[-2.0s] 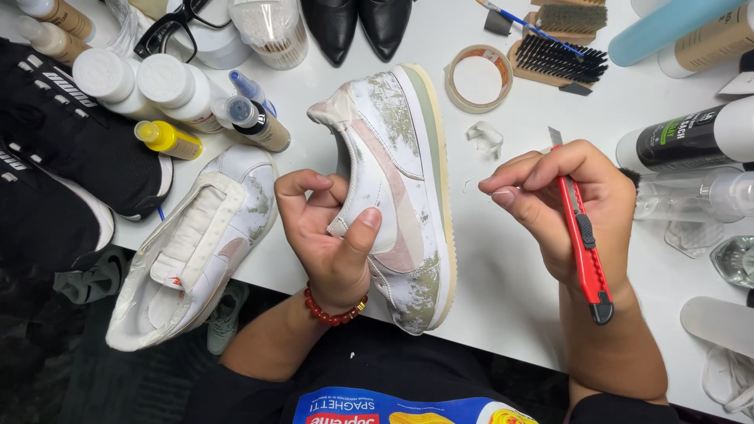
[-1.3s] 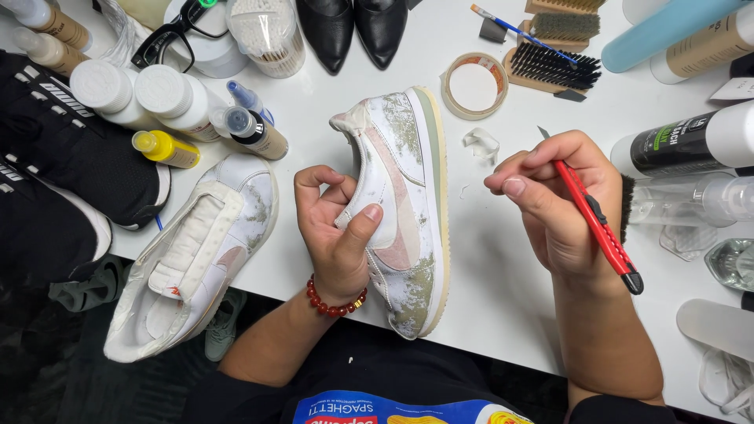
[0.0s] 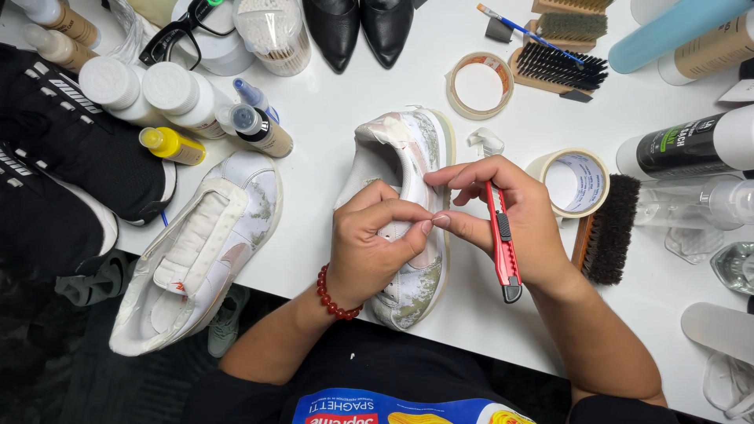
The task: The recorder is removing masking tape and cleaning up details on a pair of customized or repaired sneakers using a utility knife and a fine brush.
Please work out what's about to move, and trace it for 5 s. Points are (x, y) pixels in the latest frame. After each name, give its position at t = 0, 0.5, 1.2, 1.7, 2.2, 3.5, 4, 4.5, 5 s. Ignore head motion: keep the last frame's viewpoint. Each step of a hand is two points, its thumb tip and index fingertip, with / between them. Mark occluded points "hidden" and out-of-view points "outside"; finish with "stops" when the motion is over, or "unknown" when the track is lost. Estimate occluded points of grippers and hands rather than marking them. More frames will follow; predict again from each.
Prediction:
white sneaker with pink swoosh: (401, 212) (398, 214) (400, 212) (392, 219) (388, 233) (386, 204) (390, 200) (389, 215) (401, 212)
red utility knife: (502, 233) (515, 245) (471, 252) (518, 204) (525, 190) (463, 294) (466, 313) (461, 325) (473, 330)
left hand: (428, 224)/(430, 213) (412, 216)/(412, 214) (421, 220)/(425, 211) (375, 202)/(382, 207) (357, 218)/(364, 228) (390, 257)/(363, 249) (407, 284)/(376, 279) (423, 304)/(401, 322) (418, 312)/(377, 314)
right hand: (439, 218)/(454, 186) (467, 216)/(471, 199) (432, 222)/(440, 213) (478, 171)/(485, 157) (495, 156)/(489, 149) (428, 265)/(424, 238) (438, 267)/(442, 253) (445, 279)/(450, 268) (454, 280)/(465, 276)

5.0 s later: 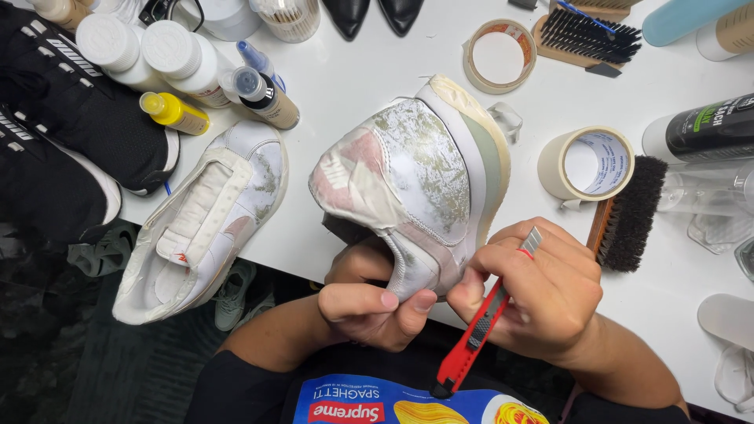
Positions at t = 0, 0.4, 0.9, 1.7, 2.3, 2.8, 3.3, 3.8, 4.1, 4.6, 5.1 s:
white sneaker with pink swoosh: (415, 188) (418, 189) (433, 187) (437, 188) (436, 184) (436, 188) (414, 187) (420, 191) (434, 198) (447, 197) (442, 196)
red utility knife: (485, 316) (490, 315) (481, 313) (490, 310) (495, 318) (499, 318) (636, 330) (599, 297) (595, 289) (595, 298) (588, 329)
left hand: (427, 293)/(386, 294) (433, 293)/(390, 299) (441, 296)/(391, 295) (430, 287)/(373, 268) (437, 290)/(379, 278) (435, 289)/(376, 272) (391, 241)/(353, 224) (393, 243)/(362, 199) (420, 276)/(375, 218) (429, 278)/(379, 222) (430, 279)/(379, 223)
right hand: (467, 262)/(480, 259) (462, 262)/(471, 252) (444, 270)/(473, 259) (467, 255)/(485, 255) (464, 259)/(479, 249) (458, 268)/(486, 258) (623, 296)/(523, 236) (508, 260)/(518, 247) (528, 274)/(533, 258) (528, 282)/(530, 265) (516, 293)/(522, 273)

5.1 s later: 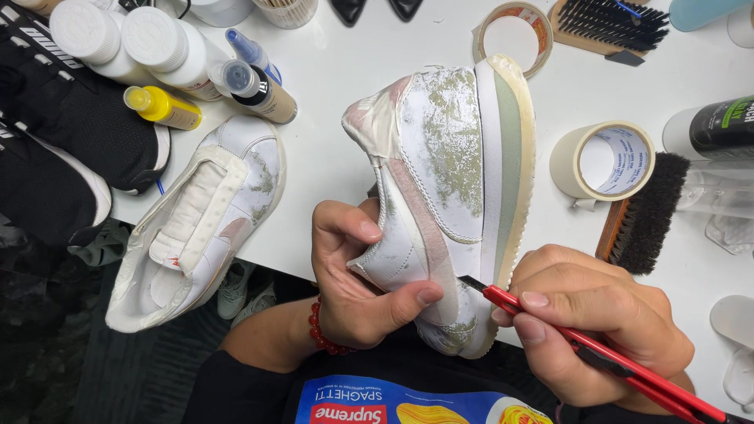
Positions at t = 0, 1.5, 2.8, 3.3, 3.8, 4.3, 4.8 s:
white sneaker with pink swoosh: (443, 203) (433, 197) (418, 188) (409, 186) (408, 187) (403, 185) (400, 190)
red utility knife: (601, 357) (581, 356) (513, 357) (514, 364) (513, 369) (592, 373) (548, 342)
left hand: (429, 291)/(374, 233) (433, 288)/(371, 231) (421, 296)/(350, 243) (413, 293)/(340, 240) (409, 288)/(336, 229) (405, 280)/(335, 232) (419, 314)/(436, 357)
right hand: (522, 310)/(528, 292) (514, 311)/(530, 289) (484, 329)/(508, 329) (484, 343)/(506, 337) (480, 347)/(504, 342) (561, 337)/(586, 328) (468, 284)/(513, 283)

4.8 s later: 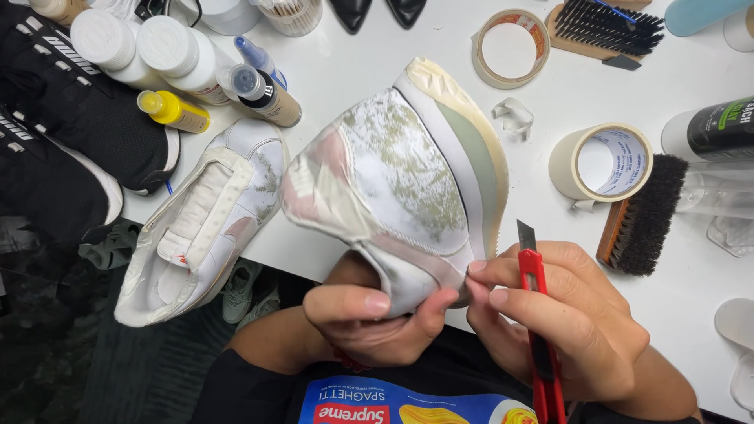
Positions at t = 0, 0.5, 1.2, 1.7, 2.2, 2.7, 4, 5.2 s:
white sneaker with pink swoosh: (398, 191) (411, 213) (397, 180) (411, 190) (422, 198) (413, 195) (401, 186) (447, 220)
red utility knife: (540, 336) (532, 338) (621, 305) (595, 283) (596, 288) (563, 305) (626, 242) (598, 320)
left hand: (419, 312)/(433, 353) (395, 312)/(444, 352) (415, 275)/(338, 249) (413, 281)/(340, 237) (412, 283)/(346, 236) (415, 279)/(345, 237) (400, 243)/(340, 204) (412, 284)/(363, 226)
right hand: (464, 281)/(504, 277) (464, 297)/(504, 296) (564, 284)/(537, 265) (556, 276)/(537, 263) (550, 285)/(531, 275) (486, 309)/(503, 276) (529, 241)/(571, 208) (532, 298)/(543, 294)

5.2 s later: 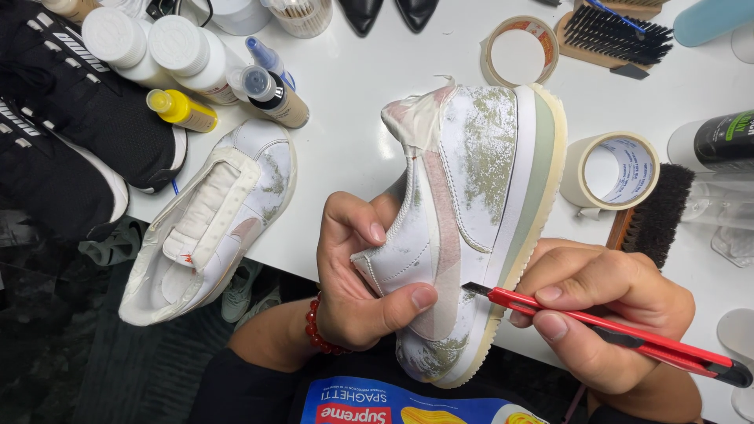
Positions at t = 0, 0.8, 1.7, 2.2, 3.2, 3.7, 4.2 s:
white sneaker with pink swoosh: (459, 230) (449, 205) (440, 213) (437, 201) (374, 178) (407, 193) (407, 193)
red utility knife: (610, 333) (578, 338) (550, 344) (556, 341) (606, 224) (580, 218) (569, 255)
small sliver of masking tape: hidden hidden hidden (495, 301) (503, 212) (509, 220) (498, 229)
left hand: (422, 292)/(375, 234) (441, 297)/(382, 263) (459, 341)/(451, 348) (454, 315)/(391, 309) (413, 224)/(401, 205) (481, 242)/(488, 197) (492, 234)/(501, 226)
right hand: (543, 310)/(555, 306) (488, 313)/(538, 298) (471, 312)/(525, 313) (470, 309)/(536, 313) (529, 227)/(564, 195) (530, 231)/(550, 202) (517, 242)/(541, 232)

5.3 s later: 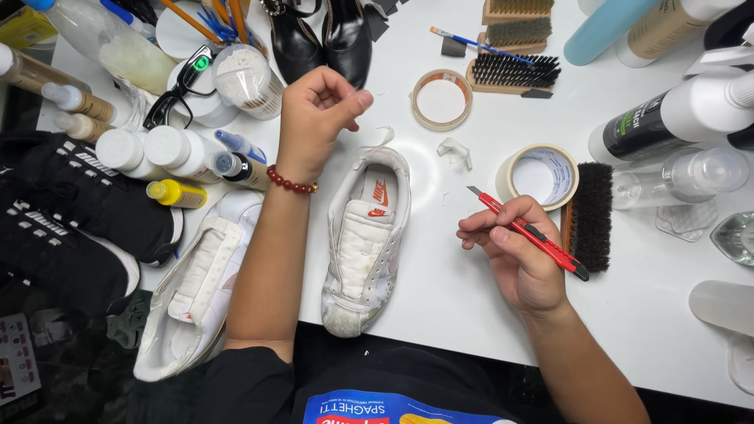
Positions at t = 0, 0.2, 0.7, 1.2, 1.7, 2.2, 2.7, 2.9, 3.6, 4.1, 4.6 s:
white sneaker with pink swoosh: (365, 241) (365, 241) (365, 241) (365, 241) (365, 241) (365, 241) (374, 222) (386, 255) (397, 291) (410, 277) (413, 285)
red utility knife: (529, 233) (523, 227) (498, 225) (498, 227) (504, 226) (488, 229) (481, 237) (475, 253) (436, 310) (415, 325) (417, 328)
left hand: (365, 95)/(354, 99) (380, 95)/(371, 99) (382, 86)/(395, 88) (389, 92)/(391, 89) (387, 107)/(378, 107) (348, 106)/(347, 92) (388, 254)/(398, 217) (366, 268)/(369, 225) (366, 317)/(357, 256) (377, 325)/(358, 276) (379, 325)/(361, 280)
right hand: (498, 231)/(502, 219) (493, 225)/(498, 217) (468, 226)/(470, 223) (468, 228)/(470, 223) (463, 224)/(478, 211) (448, 222)/(464, 213) (456, 228)/(457, 220) (432, 247)/(446, 230) (391, 304)/(402, 298) (386, 305)/(386, 306) (391, 299)/(393, 306)

